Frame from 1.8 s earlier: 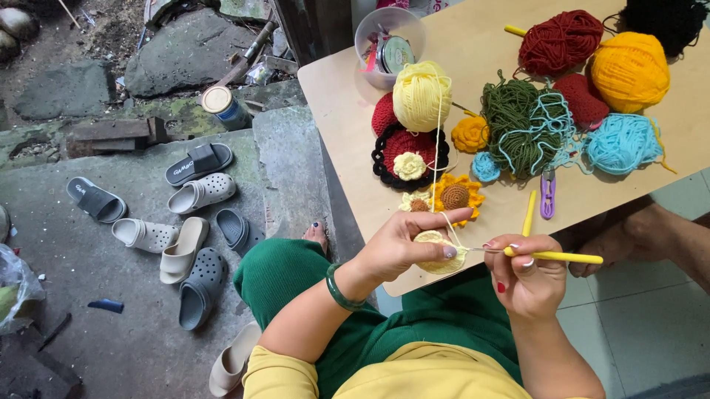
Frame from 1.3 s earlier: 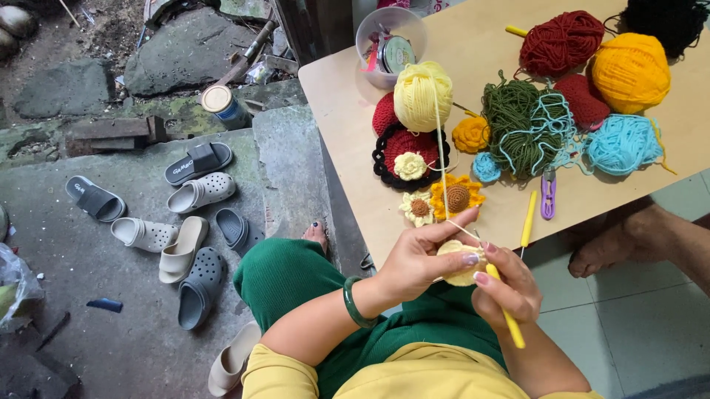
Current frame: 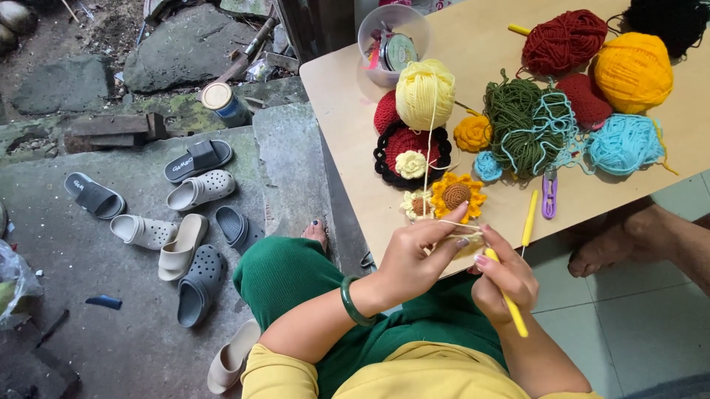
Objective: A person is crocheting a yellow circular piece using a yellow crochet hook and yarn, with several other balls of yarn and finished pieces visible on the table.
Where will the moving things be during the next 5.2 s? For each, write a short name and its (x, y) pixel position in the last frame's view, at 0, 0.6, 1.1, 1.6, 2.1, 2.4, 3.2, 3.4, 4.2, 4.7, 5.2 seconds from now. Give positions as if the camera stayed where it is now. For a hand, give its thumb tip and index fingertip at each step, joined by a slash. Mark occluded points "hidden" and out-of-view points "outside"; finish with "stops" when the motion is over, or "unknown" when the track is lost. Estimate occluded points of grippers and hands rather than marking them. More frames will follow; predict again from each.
yellow crochet hook: (506, 292) (544, 244) (525, 264) (531, 278) (536, 254) (493, 288) (539, 271) (544, 265) (537, 268) (528, 252) (515, 274)
pale yellow crocheted circle: (463, 245) (457, 252) (444, 231) (463, 255) (456, 244) (457, 248) (447, 253) (444, 255) (441, 260) (441, 262) (448, 255)
left hand: (465, 240)/(471, 225) (460, 243)/(469, 227) (456, 230)/(459, 218) (462, 251)/(468, 209) (465, 244)/(468, 224) (470, 246)/(471, 215) (461, 252)/(468, 213) (457, 252)/(470, 215) (453, 258)/(474, 219) (447, 257)/(478, 226) (463, 251)/(470, 214)
right hand: (487, 258)/(474, 264) (525, 245)/(513, 249) (493, 242)/(484, 248) (499, 257)/(491, 263) (518, 250)/(512, 249) (479, 257)/(465, 263) (513, 262)/(513, 269) (517, 260)/(516, 263) (514, 261)/(509, 268) (518, 254)/(509, 251) (491, 263)/(487, 263)

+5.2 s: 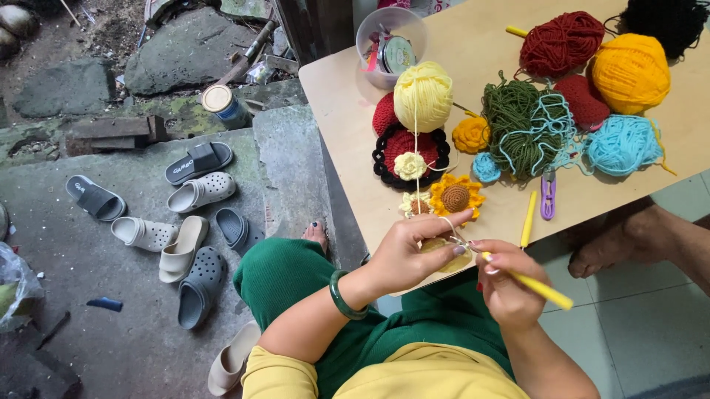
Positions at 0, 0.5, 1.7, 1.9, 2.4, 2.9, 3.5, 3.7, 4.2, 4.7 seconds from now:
yellow crochet hook: (515, 274) (527, 272) (522, 289) (533, 249) (538, 245) (512, 274) (542, 262) (540, 247) (530, 280) (519, 279)
pale yellow crocheted circle: (447, 255) (446, 248) (466, 252) (462, 259) (449, 259) (448, 239) (452, 248) (452, 249) (452, 252) (453, 246)
left hand: (463, 251)/(469, 214) (464, 247)/(465, 202) (474, 253)/(476, 218) (465, 250)/(474, 236) (455, 249)/(472, 232) (459, 235)/(460, 214) (451, 244)/(466, 223) (464, 251)/(474, 221) (464, 256)/(471, 228) (466, 250)/(468, 231)
right hand: (490, 263)/(486, 263) (501, 263)/(504, 263) (502, 265)/(497, 267) (517, 250)/(515, 249) (523, 251)/(513, 250) (482, 249)/(479, 254) (523, 259)/(511, 257) (529, 247)/(518, 245) (507, 276)/(502, 275) (495, 266)/(486, 268)

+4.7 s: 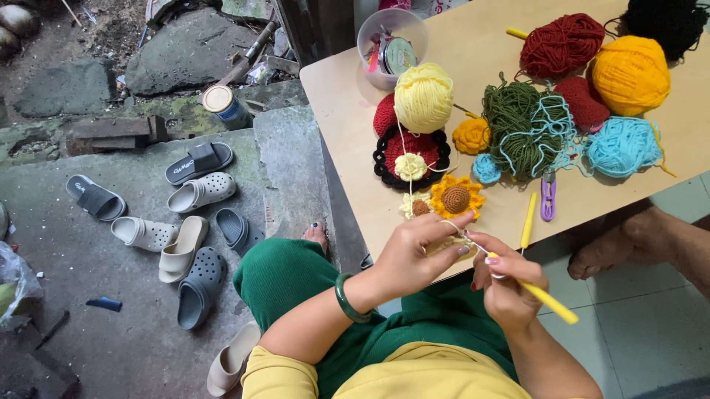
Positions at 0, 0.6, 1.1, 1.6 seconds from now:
yellow crochet hook: (519, 279) (532, 270) (539, 270) (508, 288)
pale yellow crocheted circle: (454, 246) (442, 258) (441, 261) (447, 254)
left hand: (466, 251)/(468, 232) (459, 258)/(470, 205) (456, 263)/(475, 220) (461, 243)/(465, 235)
right hand: (495, 267)/(487, 268) (506, 268)/(506, 274) (515, 265)/(514, 272) (493, 270)/(486, 272)

